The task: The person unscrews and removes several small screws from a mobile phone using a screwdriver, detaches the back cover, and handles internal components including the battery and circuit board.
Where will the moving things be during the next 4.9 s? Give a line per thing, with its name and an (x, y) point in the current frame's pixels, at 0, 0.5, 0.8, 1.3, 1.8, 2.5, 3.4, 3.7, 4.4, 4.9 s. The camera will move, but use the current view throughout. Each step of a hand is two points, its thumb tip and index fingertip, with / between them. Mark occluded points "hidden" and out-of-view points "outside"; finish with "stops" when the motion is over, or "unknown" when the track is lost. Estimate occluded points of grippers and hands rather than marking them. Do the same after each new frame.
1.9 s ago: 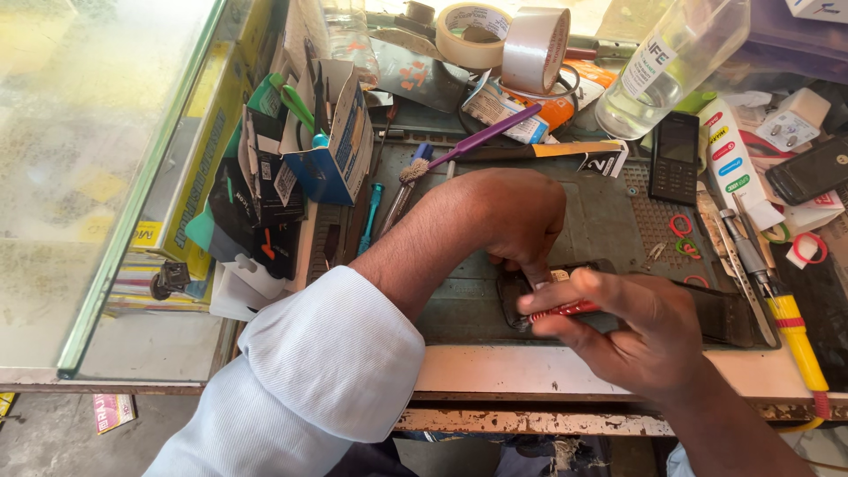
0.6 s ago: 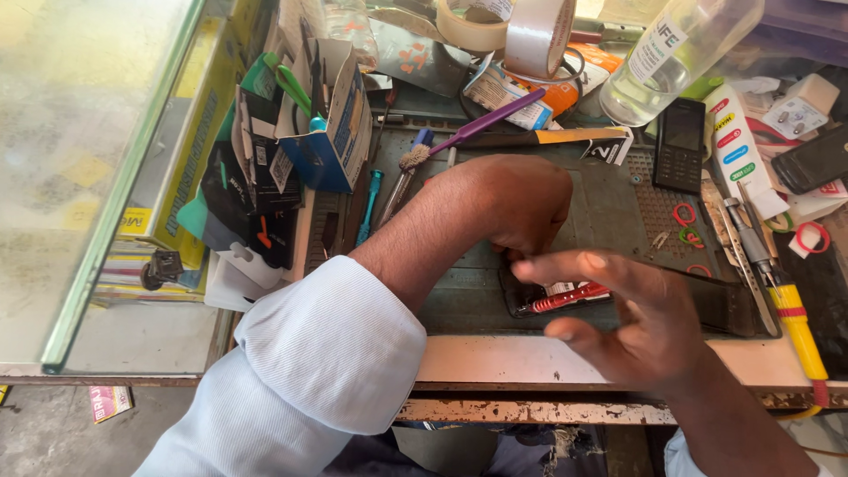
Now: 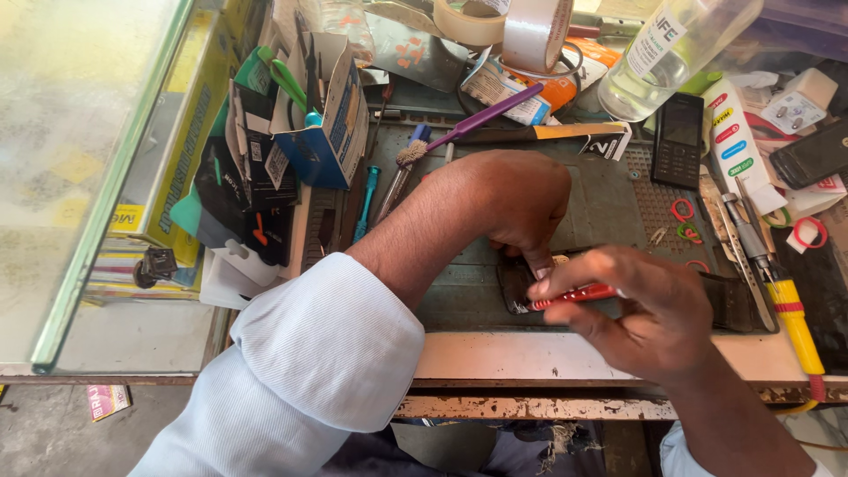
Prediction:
red precision screwdriver: (578, 295) (580, 300) (585, 294) (677, 218) (687, 208) (684, 207) (606, 229) (619, 228) (746, 168) (647, 232)
left hand: (533, 284)/(519, 252) (535, 281)/(517, 253) (536, 282)/(512, 251) (547, 252)/(545, 244) (559, 241)/(556, 237) (555, 231)/(555, 230) (527, 236)/(525, 222) (533, 244)/(512, 208) (572, 317)/(550, 265) (568, 282)/(546, 266)
right hand: (558, 325)/(592, 252) (562, 324)/(596, 255) (581, 305)/(604, 248) (657, 223)/(751, 172) (672, 218)/(759, 168) (669, 214)/(759, 165) (586, 246)/(629, 163) (610, 230)/(629, 186) (741, 167)/(721, 180) (634, 245)/(700, 162)

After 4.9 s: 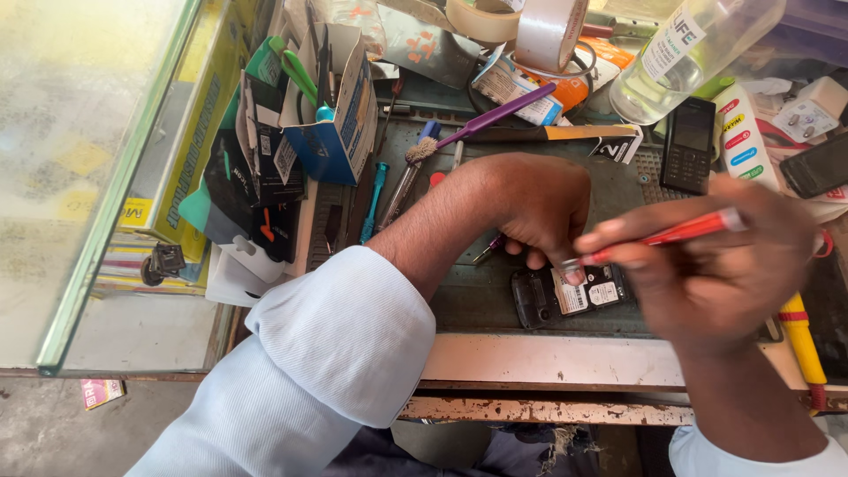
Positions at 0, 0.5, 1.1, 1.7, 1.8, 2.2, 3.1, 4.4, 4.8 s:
red precision screwdriver: (660, 238) (579, 238) (567, 252) (572, 245) (573, 249) (564, 242) (573, 251) (600, 264) (623, 257)
left hand: (572, 285)/(550, 267) (521, 236)/(531, 231) (525, 246)/(536, 230) (524, 246)/(540, 233) (532, 248)/(538, 239) (555, 225)/(542, 219) (534, 246)/(546, 235) (540, 258)/(554, 237) (580, 298)/(551, 261)
right hand: (646, 251)/(717, 170) (554, 256)/(590, 191) (554, 266)/(574, 215) (550, 262)/(578, 208) (551, 264)/(580, 212) (559, 259)/(567, 197) (562, 269)/(584, 195) (605, 270)/(614, 205) (627, 262)/(656, 187)

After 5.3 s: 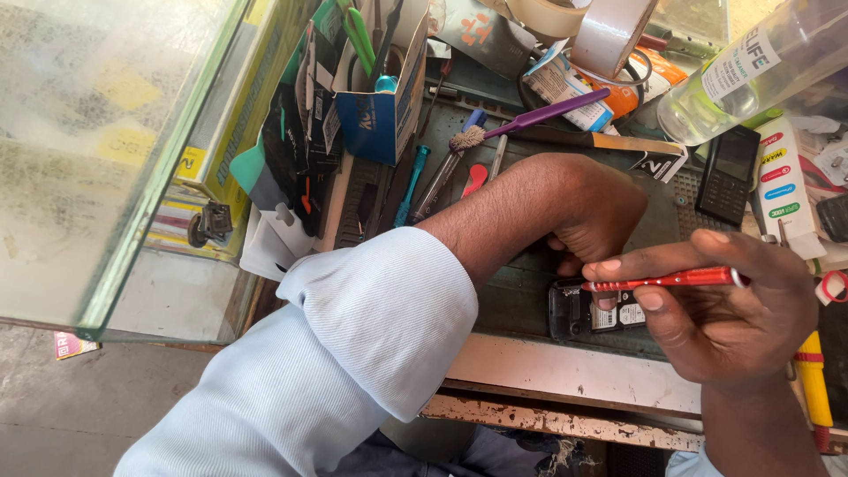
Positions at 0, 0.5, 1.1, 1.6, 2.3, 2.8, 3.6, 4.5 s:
red precision screwdriver: (659, 281) (649, 282) (623, 291) (576, 291) (600, 282) (608, 292) (627, 279) (640, 293)
left hand: (592, 308)/(564, 271) (584, 302)/(568, 262) (562, 270)/(572, 255) (564, 283)/(562, 266) (567, 280)/(565, 265) (568, 281)/(567, 267) (563, 269)/(563, 258) (562, 277)/(562, 266)
right hand: (655, 285)/(706, 215) (652, 290)/(699, 223) (631, 306)/(640, 263) (585, 294)/(596, 272) (588, 300)/(610, 237) (580, 303)/(634, 242) (614, 289)/(654, 226) (614, 309)/(656, 257)

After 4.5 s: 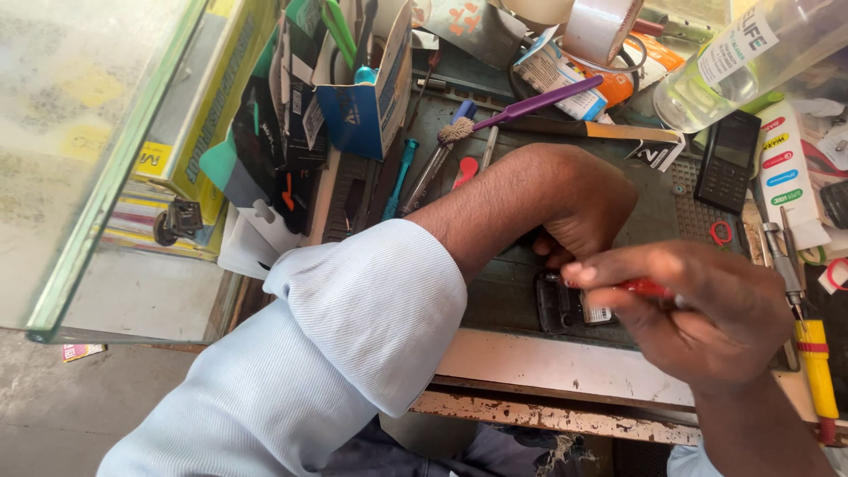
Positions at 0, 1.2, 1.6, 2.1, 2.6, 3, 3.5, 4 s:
red precision screwdriver: (633, 285) (606, 277) (627, 273) (605, 283) (615, 273) (613, 273) (753, 217) (785, 172)
left hand: (559, 271)/(558, 259) (577, 271)/(556, 262) (579, 286)/(554, 263) (568, 265)/(554, 254) (544, 264)/(552, 252) (545, 260)/(556, 249) (597, 266)/(572, 249) (627, 202)/(630, 201)
right hand: (609, 301)/(647, 247) (620, 290)/(641, 237) (631, 284)/(663, 216) (607, 301)/(645, 242) (607, 290)/(649, 224) (612, 283)/(656, 219) (725, 219)/(724, 207) (760, 182)/outside

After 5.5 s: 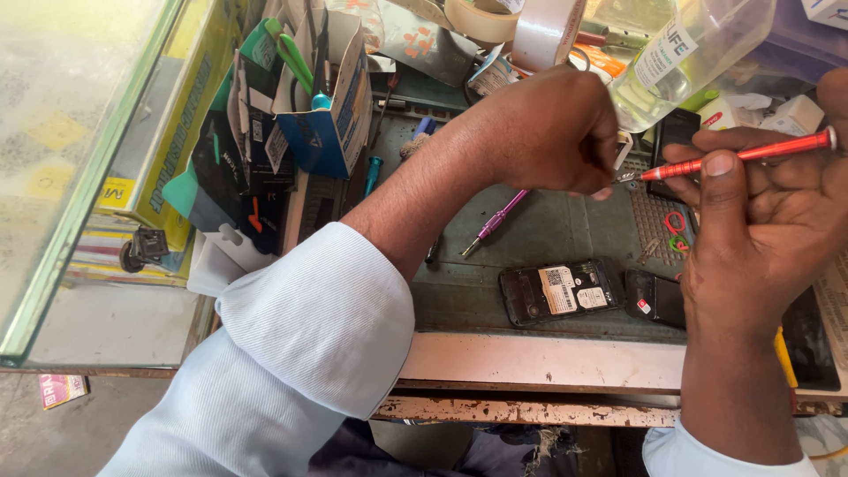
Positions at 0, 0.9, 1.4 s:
red precision screwdriver: (729, 158) (608, 208) (618, 217)
black phone with open back and white labels: (560, 290) (560, 290) (546, 270)
left hand: (607, 195)/(604, 175) (562, 284)/(561, 220) (551, 299)/(532, 244)
right hand: (720, 157)/(762, 119) (605, 220)/(602, 187) (681, 199)/(691, 164)

